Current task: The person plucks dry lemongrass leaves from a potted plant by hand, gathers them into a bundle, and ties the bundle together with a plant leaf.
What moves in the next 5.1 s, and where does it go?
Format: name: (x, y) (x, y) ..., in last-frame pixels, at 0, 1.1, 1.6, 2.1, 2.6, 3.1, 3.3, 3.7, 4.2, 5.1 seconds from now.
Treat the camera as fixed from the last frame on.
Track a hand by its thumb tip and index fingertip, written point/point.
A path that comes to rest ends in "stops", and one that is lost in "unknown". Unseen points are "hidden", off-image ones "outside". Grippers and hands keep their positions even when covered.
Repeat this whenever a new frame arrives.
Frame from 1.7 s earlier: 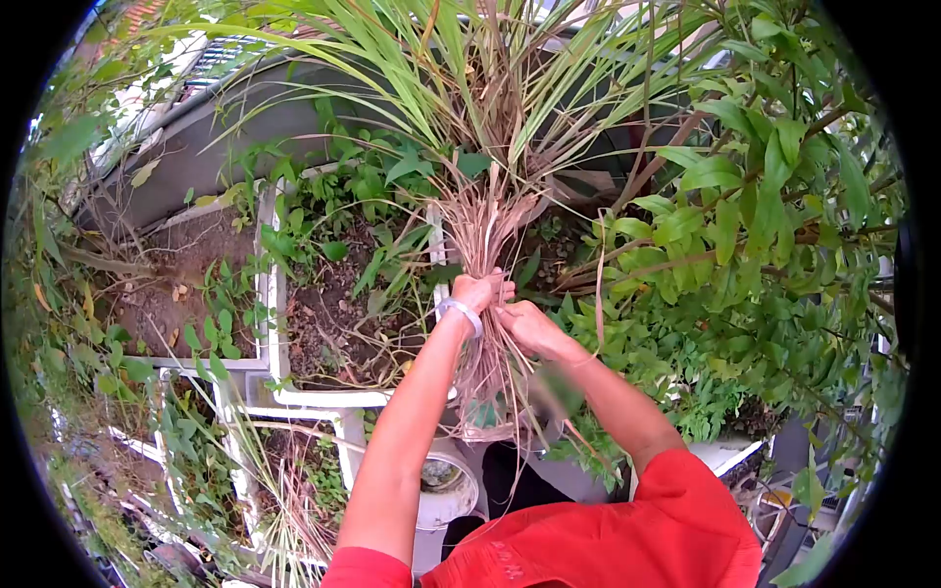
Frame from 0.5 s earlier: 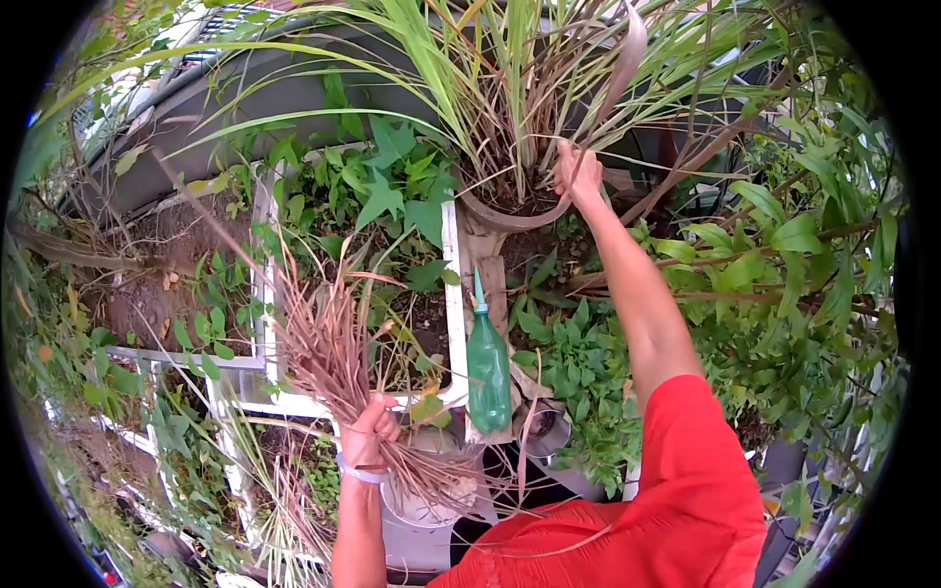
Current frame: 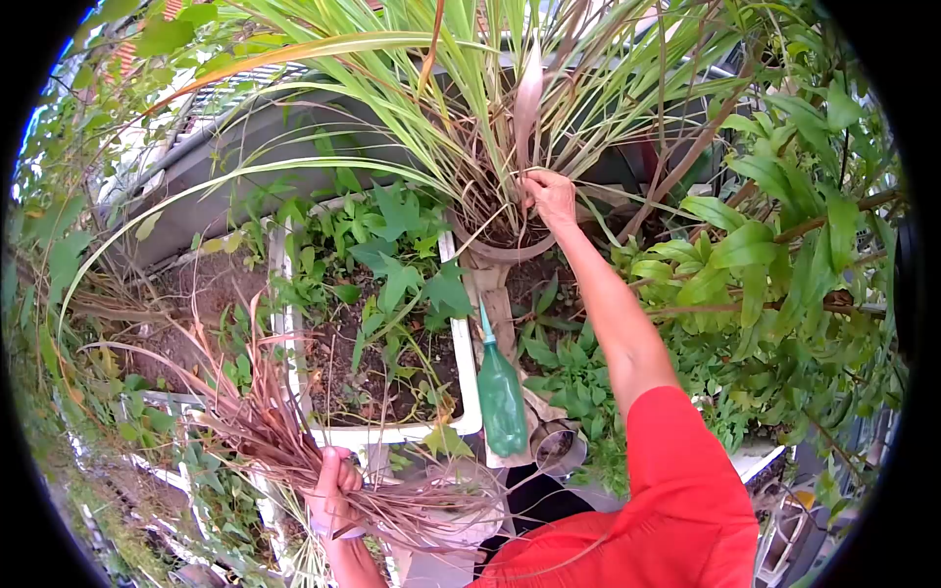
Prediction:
bundle of dry lemongrass leaves: (294, 448) (511, 155) (494, 149) (489, 152) (410, 241) (304, 376) (319, 422) (333, 493) (141, 523) (269, 494)
left hand: (327, 449)/(341, 457) (540, 179)/(491, 174) (506, 169)/(488, 161) (508, 170)/(487, 163) (439, 245)/(428, 231) (336, 381)/(345, 387) (355, 433)/(361, 433) (372, 508)/(378, 493) (156, 537)/(151, 532) (275, 527)/(262, 507)
right hand: (525, 181)/(525, 179) (554, 191)/(545, 199) (542, 205)/(542, 221) (549, 253)/(549, 269) (555, 215)/(551, 232) (564, 250)/(569, 254) (514, 349)/(522, 346) (390, 521)/(396, 511) (508, 279)/(504, 275) (525, 151)/(526, 157)

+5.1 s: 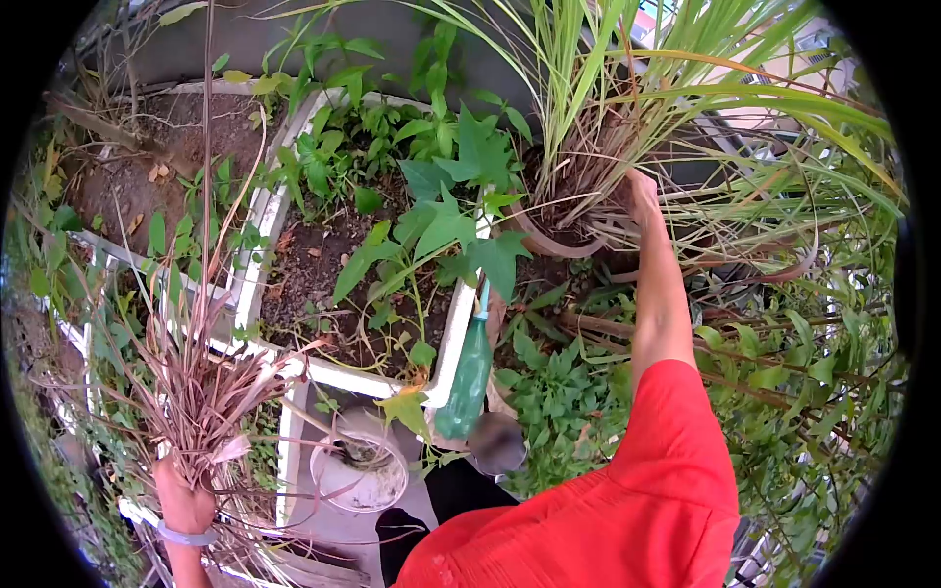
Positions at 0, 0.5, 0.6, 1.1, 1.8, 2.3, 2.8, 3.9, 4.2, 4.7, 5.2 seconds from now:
bundle of dry lemongrass leaves: (196, 429) (196, 432) (203, 432) (197, 432) (216, 422) (242, 409) (226, 413) (235, 413) (234, 414) (232, 428) (238, 434)
left hand: (197, 477)/(185, 445) (207, 470)/(193, 447) (211, 467)/(198, 447) (209, 465)/(197, 444) (223, 455)/(223, 433) (254, 442)/(255, 426) (239, 444)/(239, 424) (247, 441)/(247, 427) (249, 440)/(249, 422) (248, 453)/(243, 435) (254, 462)/(250, 449)
right hand: (621, 163)/(618, 169) (635, 164)/(625, 171) (619, 166)/(624, 171) (652, 189)/(643, 189) (653, 182)/(650, 184) (657, 180)/(669, 185) (625, 156)/(623, 165) (643, 175)/(634, 183) (628, 172)/(624, 180) (639, 176)/(633, 181) (612, 192)/(604, 200)

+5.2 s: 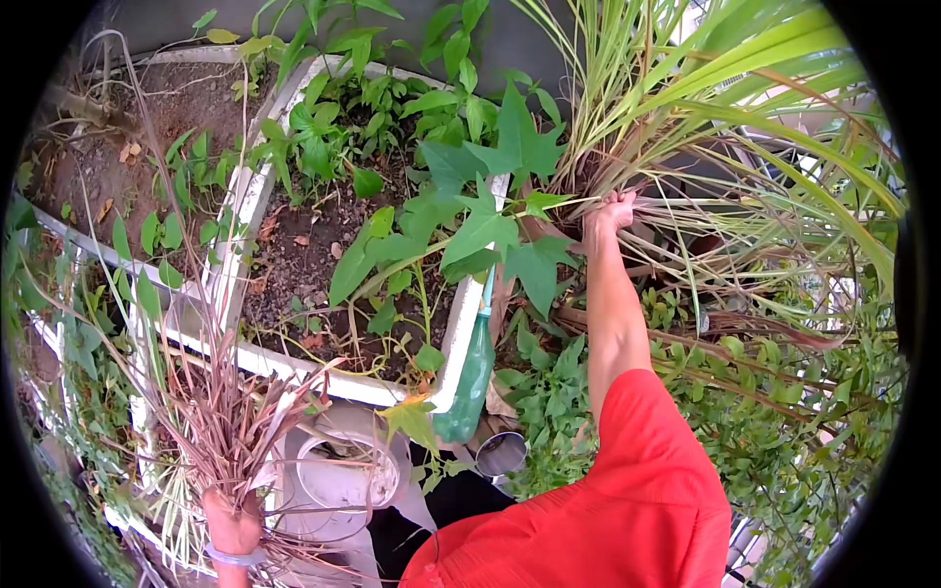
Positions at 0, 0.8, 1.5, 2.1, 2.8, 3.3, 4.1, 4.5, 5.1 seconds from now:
bundle of dry lemongrass leaves: (228, 463) (252, 475) outside outside (297, 532) (424, 576) (254, 583) hidden (204, 577)
left hand: (250, 495)/(244, 480) (277, 500)/(278, 493) outside outside (344, 535)/(351, 525) (464, 575)/(454, 571) outside/(297, 585) unknown
right hand: (628, 188)/(620, 195) (612, 229)/(604, 242) (564, 492)/(560, 511) outside (570, 517)/(552, 494) (729, 324)/(725, 325) (651, 453)/(639, 460) (492, 535)/(508, 522) (592, 323)/(591, 299)

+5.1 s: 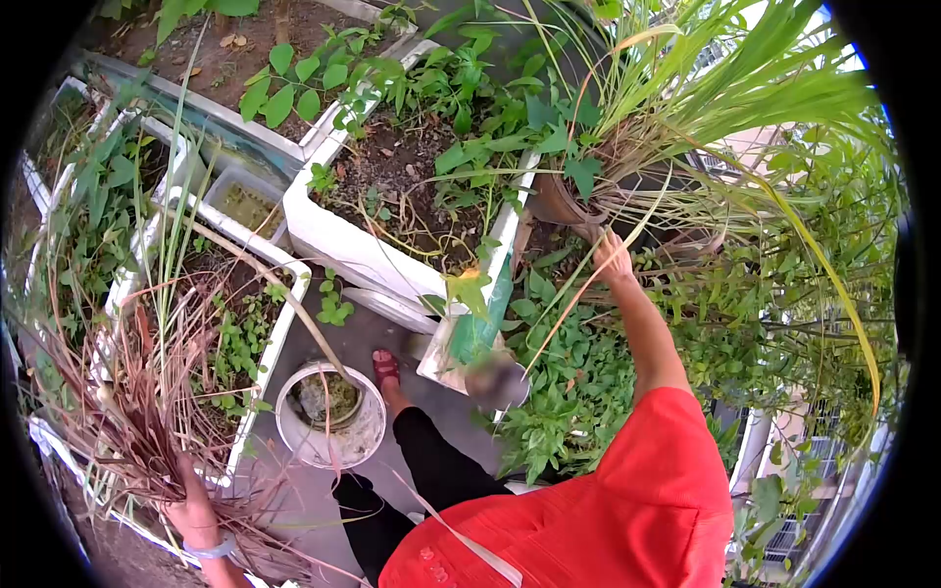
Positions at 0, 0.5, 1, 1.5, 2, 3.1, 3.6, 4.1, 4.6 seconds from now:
bundle of dry lemongrass leaves: (159, 459) (157, 387) (193, 305) (235, 142) (177, 238) (554, 224) (648, 137) (621, 144) (619, 137)
left hand: (176, 457)/(175, 452) (182, 372)/(185, 378) (221, 292)/(218, 305) (314, 169)/(230, 178) (218, 249)/(207, 271) (539, 237)/(537, 215) (646, 145)/(641, 139) (610, 150)/(612, 138) (607, 138)/(611, 130)
right hand: (598, 249)/(598, 232) (656, 151)/(656, 122) (681, 175)/(685, 155) (689, 140)/(686, 139) (620, 170)/(618, 169) (619, 149)/(614, 155) (616, 154)/(619, 147) (597, 176)/(597, 176) (601, 178)/(599, 182)

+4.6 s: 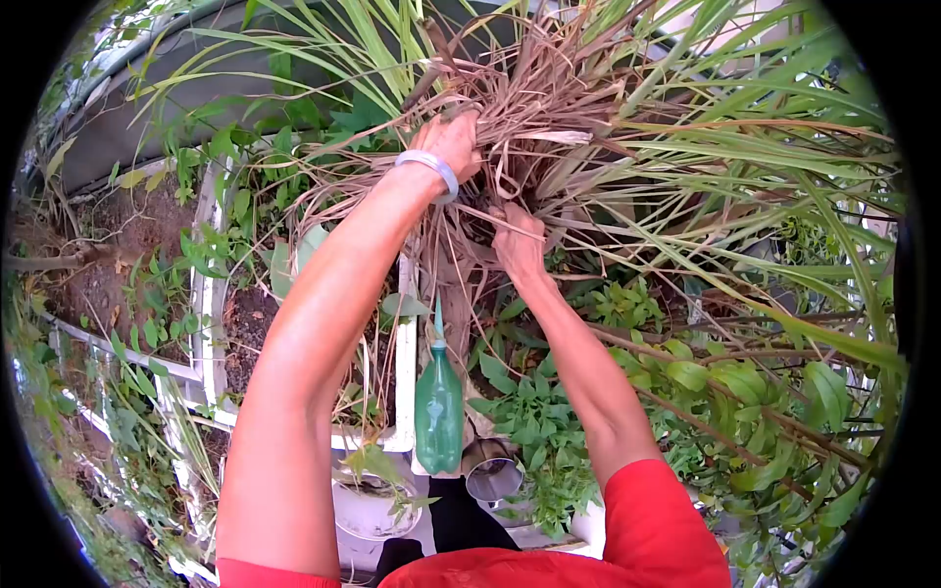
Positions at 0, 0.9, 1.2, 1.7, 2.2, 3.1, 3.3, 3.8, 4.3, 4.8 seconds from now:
bundle of dry lemongrass leaves: (493, 125) (332, 304) (246, 317) (185, 329) (207, 318) (213, 324) (217, 323) (215, 318) (370, 239) (517, 104)
left hand: (466, 145)/(471, 121) (356, 354)/(367, 338) (280, 360)/(284, 339) (215, 342)/(222, 338) (237, 333)/(244, 330) (244, 343)/(247, 334) (248, 339)/(253, 330) (243, 332)/(248, 327) (401, 286)/(413, 275) (506, 133)/(514, 123)
right hand: (500, 211)/(503, 214) (355, 313)/(347, 331) (280, 358)/(296, 337) (491, 190)/(503, 152) (493, 161)/(523, 124) (477, 168)/(525, 146) (484, 157)/(522, 138) (479, 166)/(506, 148) (494, 174)/(494, 164) (489, 180)/(492, 161)

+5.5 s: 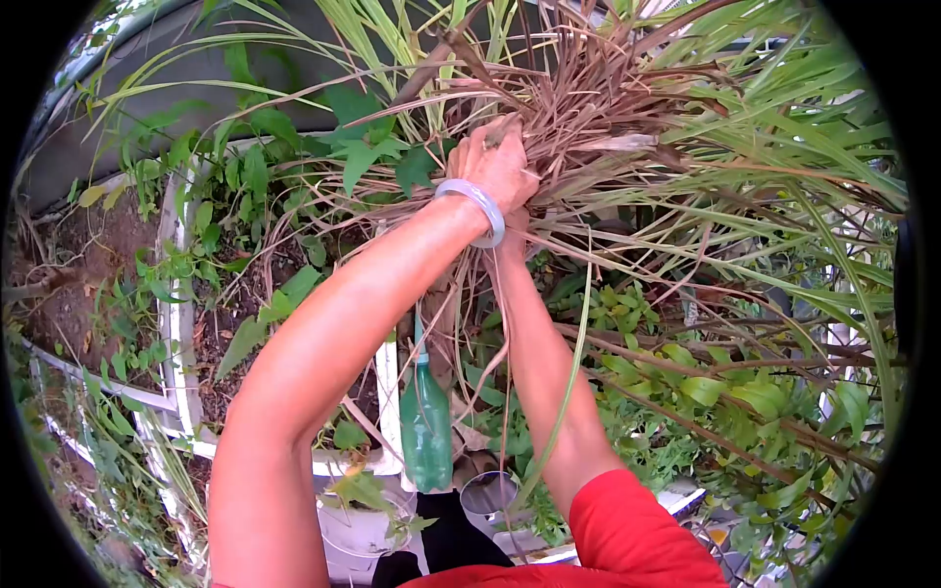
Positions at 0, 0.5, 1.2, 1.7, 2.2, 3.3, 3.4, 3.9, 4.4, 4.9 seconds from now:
bundle of dry lemongrass leaves: (537, 140) (562, 135) (558, 142) (504, 117) (508, 155) (512, 148) (507, 134) (472, 157) (264, 385) (106, 486)
left hand: (518, 170)/(511, 121) (578, 170)/(534, 119) (561, 174)/(542, 154) (478, 141)/(479, 113) (488, 190)/(486, 154) (500, 169)/(493, 154) (492, 163)/(483, 145) (453, 207)/(456, 206) (323, 449)/(314, 406) (106, 461)/(129, 493)
right hand: (499, 182)/(485, 182) (502, 192)/(486, 184) (492, 206)/(486, 216) (509, 200)/(492, 205) (513, 209)/(501, 211) (503, 225)/(480, 243) (515, 245)/(500, 272) (528, 279)/(515, 318) (306, 440)/(315, 417) (239, 576)/(238, 536)

